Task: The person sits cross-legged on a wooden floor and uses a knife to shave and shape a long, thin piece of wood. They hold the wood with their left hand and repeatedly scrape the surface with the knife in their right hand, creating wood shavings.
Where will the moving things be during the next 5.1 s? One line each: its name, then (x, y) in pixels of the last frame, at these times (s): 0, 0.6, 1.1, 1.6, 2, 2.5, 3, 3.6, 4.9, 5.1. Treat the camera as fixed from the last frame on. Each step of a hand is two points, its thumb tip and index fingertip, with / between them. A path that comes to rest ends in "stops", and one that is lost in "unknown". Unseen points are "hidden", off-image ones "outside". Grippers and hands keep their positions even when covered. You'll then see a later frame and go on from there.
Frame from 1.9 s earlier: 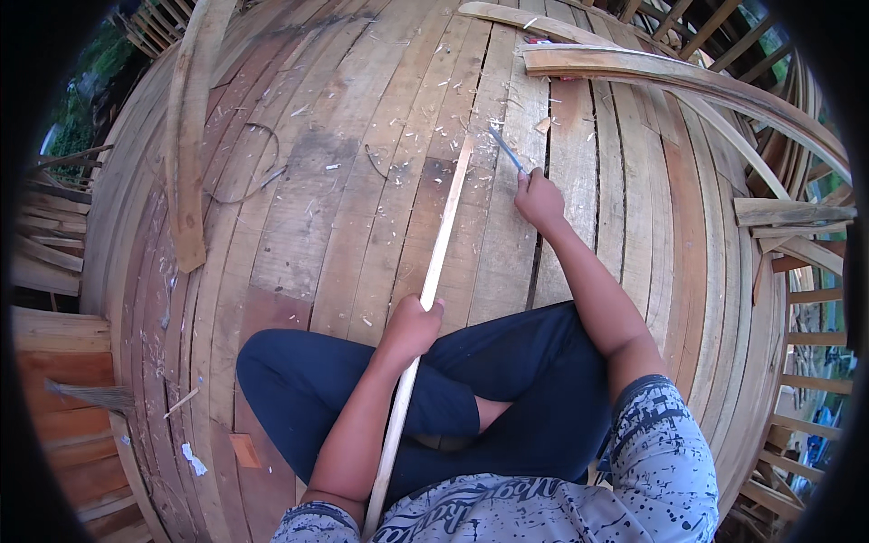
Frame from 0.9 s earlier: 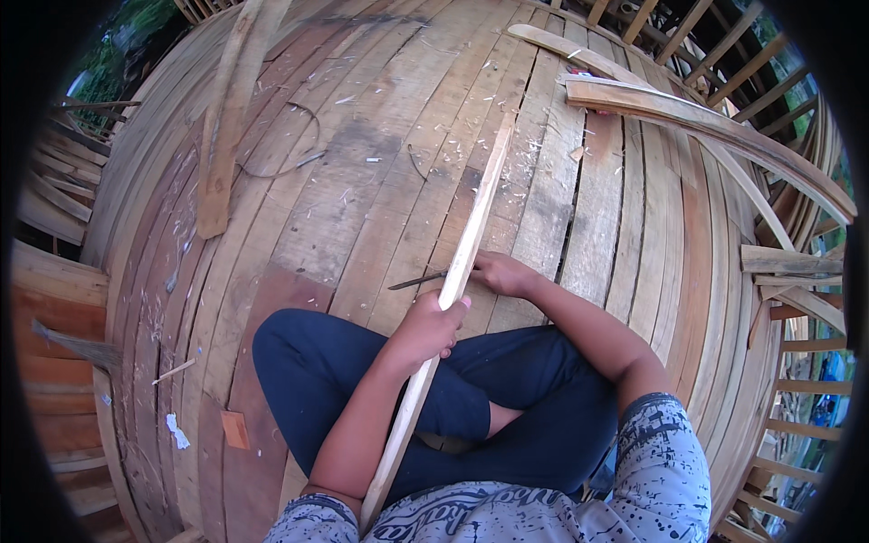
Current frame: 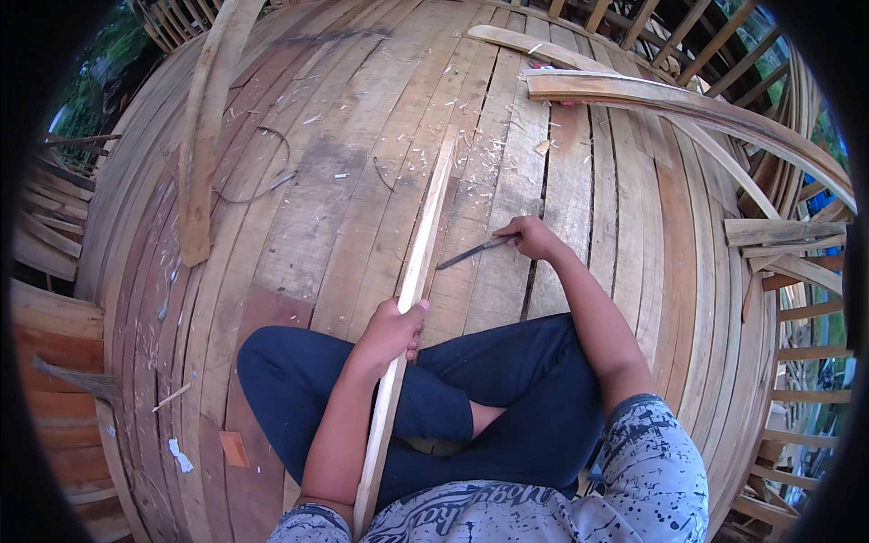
long thin pale wooden strip: (406, 305) (413, 303) (411, 301) (416, 301) (413, 302) (414, 301) (410, 302) (414, 303) (424, 309) (425, 306)
knife: (483, 247) (525, 195) (514, 250) (528, 222) (522, 212) (514, 198) (483, 247) (534, 190) (426, 280) (425, 279)
right hand: (516, 239)/(496, 231) (552, 212)/(543, 198) (548, 234)/(530, 225) (566, 223)/(549, 213) (555, 222)/(539, 207) (543, 213)/(529, 196) (515, 243)/(494, 235) (553, 211)/(544, 195) (445, 270)/(463, 281) (450, 262)/(465, 272)

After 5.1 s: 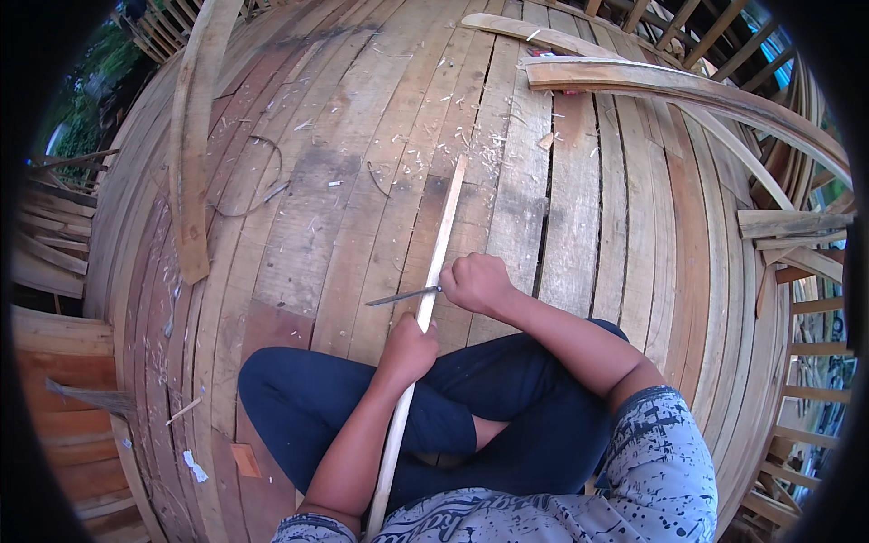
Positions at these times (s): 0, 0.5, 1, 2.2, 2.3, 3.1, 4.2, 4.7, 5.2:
knife: (422, 292) (425, 273) (427, 271) (443, 250) (447, 247) (452, 238) (443, 242) (435, 244) (420, 272)
right hand: (448, 274)/(463, 283) (448, 271)/(459, 270) (456, 277)/(458, 261) (459, 257)/(473, 265) (462, 250)/(475, 256) (466, 232)/(482, 247) (461, 232)/(475, 244) stops

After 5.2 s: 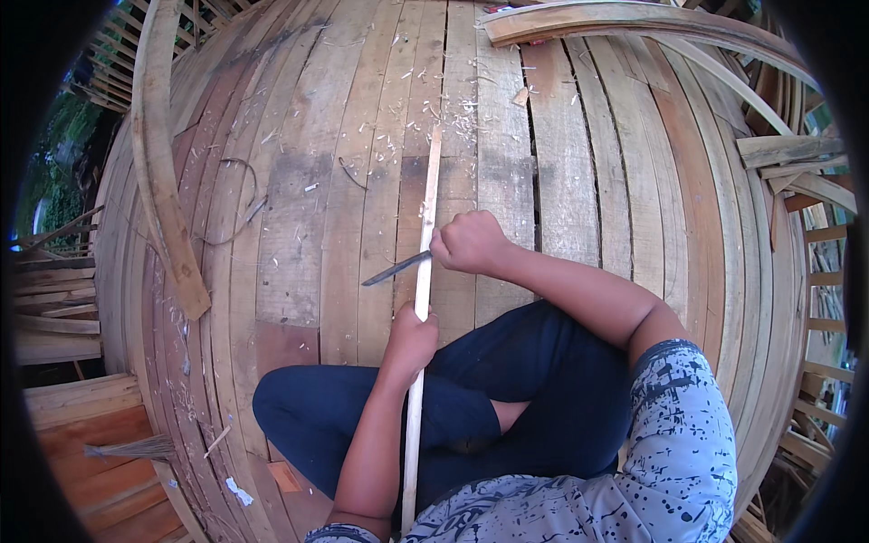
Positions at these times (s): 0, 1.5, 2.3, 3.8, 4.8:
long thin pale wooden strip: (422, 307) (423, 305) (419, 307) (431, 304) (431, 327)
knife: (414, 259) (411, 249) (410, 246) (428, 187) (441, 227)
right hand: (447, 207)/(463, 221) (445, 210)/(463, 223) (439, 218)/(460, 227) (431, 212)/(449, 243) (470, 203)/(490, 216)

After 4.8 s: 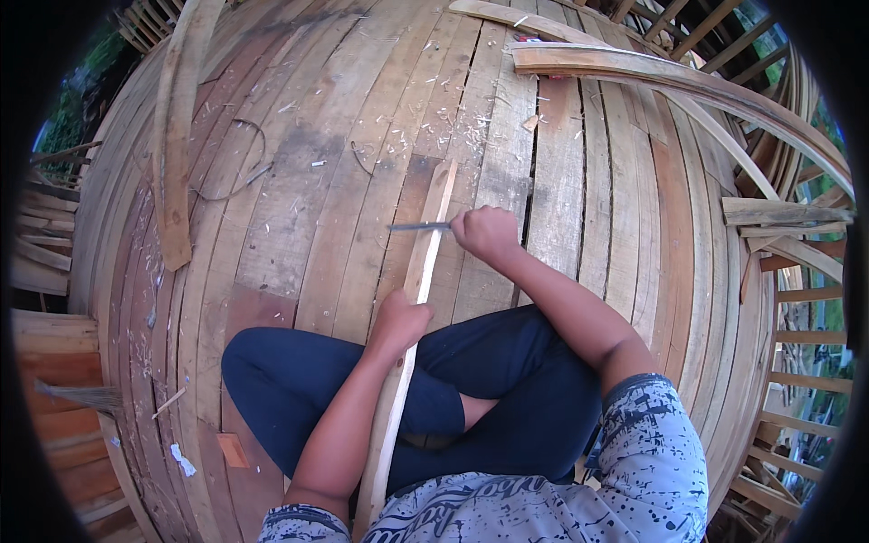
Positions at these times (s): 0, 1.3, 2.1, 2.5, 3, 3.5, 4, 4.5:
knife: (436, 225) (412, 265) (432, 245) (411, 261) (414, 247) (433, 213) (441, 204) (450, 204)
right hand: (467, 209)/(482, 224) (446, 232)/(463, 245) (452, 227)/(470, 238) (443, 234)/(461, 246) (440, 235)/(460, 247) (450, 214)/(467, 228) (453, 202)/(469, 217) (466, 194)/(480, 208)

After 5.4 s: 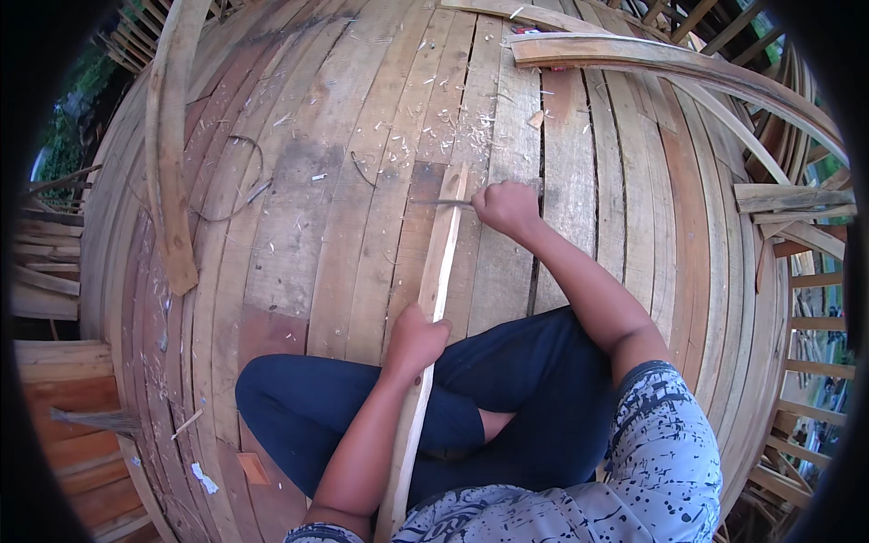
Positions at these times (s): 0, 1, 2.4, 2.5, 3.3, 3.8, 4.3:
knife: (456, 204) (452, 194) (418, 265) (417, 261) (430, 243) (434, 234) (427, 252)
left hand: (441, 326)/(428, 321) (442, 325)/(424, 317) (437, 310)/(432, 320) stops
right hand: (472, 200)/(490, 211) (474, 186)/(487, 203) (438, 266)/(459, 267) (436, 263)/(455, 261) (445, 258)/(467, 255) (457, 230)/(478, 234) (448, 250)/(469, 249)

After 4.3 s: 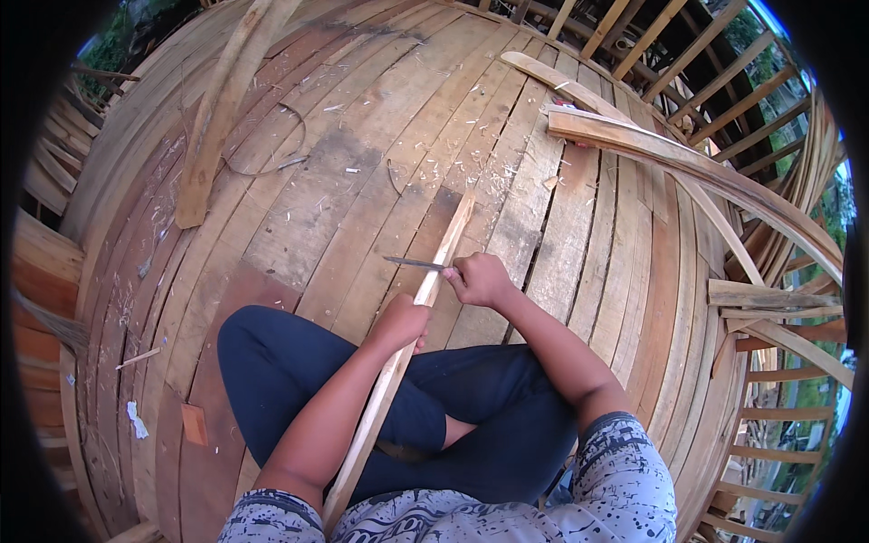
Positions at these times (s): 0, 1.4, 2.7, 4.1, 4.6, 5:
knife: (430, 266) (431, 260) (427, 266) (469, 218) stops
right hand: (450, 269)/(467, 274) (446, 269)/(466, 275) (448, 265)/(466, 270) (467, 234)/(485, 248) stops

